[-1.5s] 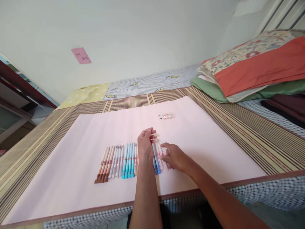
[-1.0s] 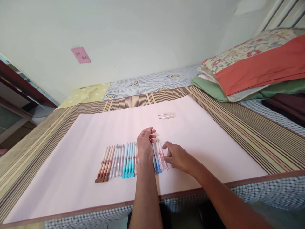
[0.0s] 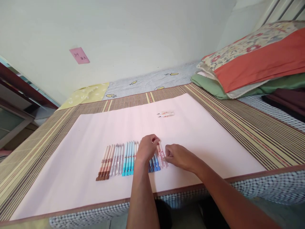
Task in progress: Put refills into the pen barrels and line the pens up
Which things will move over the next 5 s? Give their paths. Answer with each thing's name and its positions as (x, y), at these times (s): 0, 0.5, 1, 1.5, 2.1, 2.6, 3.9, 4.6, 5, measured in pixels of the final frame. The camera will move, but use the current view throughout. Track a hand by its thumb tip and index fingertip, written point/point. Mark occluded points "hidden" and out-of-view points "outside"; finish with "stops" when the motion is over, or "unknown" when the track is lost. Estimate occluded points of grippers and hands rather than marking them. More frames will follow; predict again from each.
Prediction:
left hand: (157, 140)/(160, 144) (156, 140)/(157, 145) (156, 139)/(156, 148) (157, 139)/(153, 147) (158, 139)/(153, 147) (157, 138)/(154, 147) (133, 129)/(134, 128) (135, 128)/(136, 127) (135, 127)/(137, 127)
right hand: (168, 158)/(170, 158) (168, 159)/(168, 158) (165, 160)/(164, 157) (166, 167)/(162, 157) (167, 166)/(161, 159) (169, 164)/(162, 157) (170, 148)/(169, 149) (171, 117)/(168, 113) (173, 116)/(169, 114)

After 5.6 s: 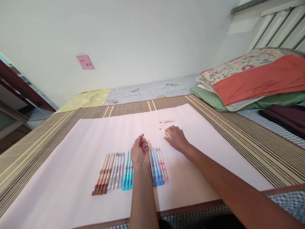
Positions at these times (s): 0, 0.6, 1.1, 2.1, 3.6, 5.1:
white pen refill: (165, 131) (172, 139) (175, 139) (176, 138) (181, 122) (184, 126)
pink patterned pen barrel: (168, 135) (177, 142) stops
left hand: (141, 136)/(142, 135) (144, 135)/(145, 135) (149, 136)/(150, 136) (158, 134)/(157, 135) (150, 136)/(152, 136) (152, 136)/(153, 136)
right hand: (167, 135)/(166, 132) (182, 143)/(175, 138) (185, 139)/(182, 140) (178, 135)/(175, 134) (187, 125)/(183, 124) (188, 125)/(185, 126)

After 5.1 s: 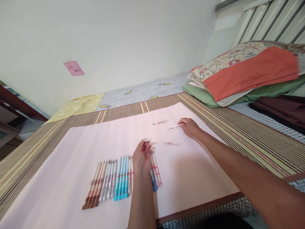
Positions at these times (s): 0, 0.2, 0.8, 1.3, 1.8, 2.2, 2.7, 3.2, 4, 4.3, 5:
white pen refill: (176, 127) (175, 127) (173, 129) (171, 131) (168, 131) (166, 130) (162, 137) (160, 141) (161, 140) (161, 142) (160, 142)
right hand: (181, 125)/(178, 126) (180, 126)/(177, 127) (177, 127)/(175, 128) (176, 130)/(173, 130) (172, 131)/(171, 133) (169, 131)/(168, 131) (165, 139)/(163, 139) (164, 143)/(162, 144) (164, 142)/(162, 143) (166, 144)/(164, 145) (166, 145)/(164, 147)

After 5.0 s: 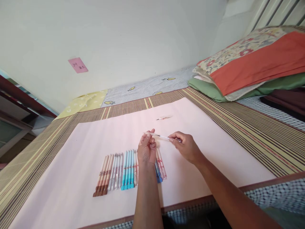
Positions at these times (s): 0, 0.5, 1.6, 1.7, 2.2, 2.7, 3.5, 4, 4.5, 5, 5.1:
white pen refill: (164, 137) (166, 136) (162, 131) (162, 130) (164, 131) (164, 134) hidden hidden hidden hidden hidden
pink patterned pen barrel: hidden hidden (176, 138) (177, 137) (181, 130) (176, 134) (172, 135) stops
pale pink pen grip section: (150, 134) (160, 135) (154, 134) (154, 134) (153, 135) (154, 135) (154, 136) (157, 134) stops
left hand: (151, 133)/(149, 132) (164, 134)/(163, 135) (154, 135)/(154, 134) (154, 135)/(153, 134) (153, 134)/(152, 135) (156, 132)/(156, 135) (155, 131)/(155, 134) (154, 132)/(154, 132) (157, 136)/(155, 130) stops
right hand: (170, 139)/(168, 141) (172, 135)/(168, 132) (178, 139)/(177, 139) (176, 136)/(176, 137) (177, 130)/(178, 130) (173, 135)/(173, 134) (171, 135)/(171, 136) (171, 134)/(171, 135) (170, 136)/(170, 140) (170, 135)/(171, 140) (171, 133)/(172, 141)

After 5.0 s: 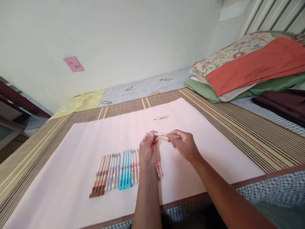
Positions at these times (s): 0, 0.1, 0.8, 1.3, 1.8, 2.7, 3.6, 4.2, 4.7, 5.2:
pink patterned pen barrel: (169, 135) (167, 135) (165, 136) (163, 138) (162, 143) (163, 151) (166, 158) (165, 164) (165, 166) (164, 167)
pale pink pen grip section: (153, 134) (154, 133) (152, 132) (149, 133) (148, 134) (155, 135) (158, 142) (159, 150) stops
left hand: (154, 132)/(153, 132) (156, 134)/(153, 130) (156, 133)/(156, 131) (147, 132)/(147, 132) (147, 133)/(147, 131) (157, 135)/(154, 134) (149, 132)/(150, 133) (144, 134)/(145, 134) stops
right hand: (167, 134)/(168, 139) (168, 132)/(169, 140) (168, 133)/(166, 141) (170, 139)/(162, 135) (168, 149)/(160, 142) (163, 150)/(164, 148) (165, 156)/(167, 156) (166, 162)/(166, 161) (166, 164)/(165, 162) (166, 164)/(164, 163)

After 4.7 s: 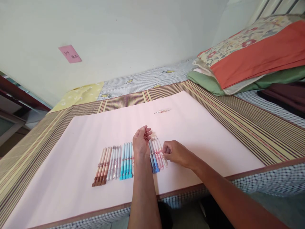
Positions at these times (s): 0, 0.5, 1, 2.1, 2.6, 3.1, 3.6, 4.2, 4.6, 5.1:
pink pen barrel and refill pair: (162, 111) (162, 111) (162, 111) (162, 111) (162, 111) (162, 111) (159, 112) (160, 116) (161, 121) (167, 137)
right hand: (166, 156)/(164, 155) (166, 156)/(164, 155) (166, 156)/(165, 155) (166, 157)/(165, 156) (166, 154)/(166, 155) (175, 117)/(173, 116) (165, 112)/(162, 112) (165, 115)/(164, 116) (168, 122)/(166, 124) (177, 138)/(174, 137)

